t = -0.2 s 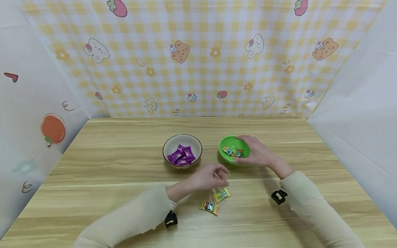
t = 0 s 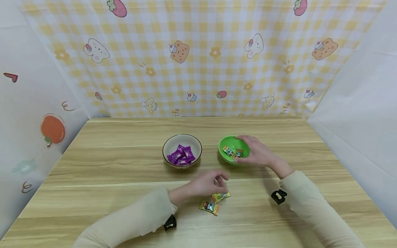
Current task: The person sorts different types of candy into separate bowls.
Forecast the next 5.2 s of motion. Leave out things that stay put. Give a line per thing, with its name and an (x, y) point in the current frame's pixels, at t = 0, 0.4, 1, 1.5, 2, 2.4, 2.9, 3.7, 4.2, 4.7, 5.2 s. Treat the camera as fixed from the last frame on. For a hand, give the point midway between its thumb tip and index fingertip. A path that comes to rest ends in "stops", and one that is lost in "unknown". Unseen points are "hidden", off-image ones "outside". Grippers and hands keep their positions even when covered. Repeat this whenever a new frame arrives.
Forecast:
yellow wrapped candy: (221, 196) (222, 194) (223, 189) (222, 170) (222, 147) (224, 142) (231, 152) stops
yellow and orange wrapped candy: (210, 207) (210, 207) (210, 207) (210, 207) (210, 207) (210, 207) (210, 207) (210, 207) (210, 207) (212, 204) (215, 181)
left hand: (226, 188) (222, 195) (221, 196) (222, 174) (222, 150) (227, 145) (226, 156) (210, 203) (208, 212) (208, 209) (211, 186)

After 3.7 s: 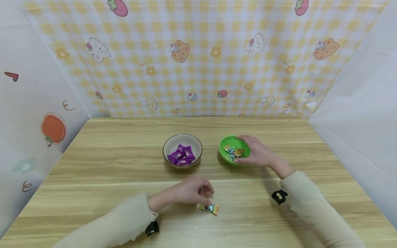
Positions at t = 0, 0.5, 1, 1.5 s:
yellow and orange wrapped candy: (210, 207) (210, 206) (212, 204) (215, 181)
left hand: (210, 202) (208, 212) (208, 209) (211, 186)

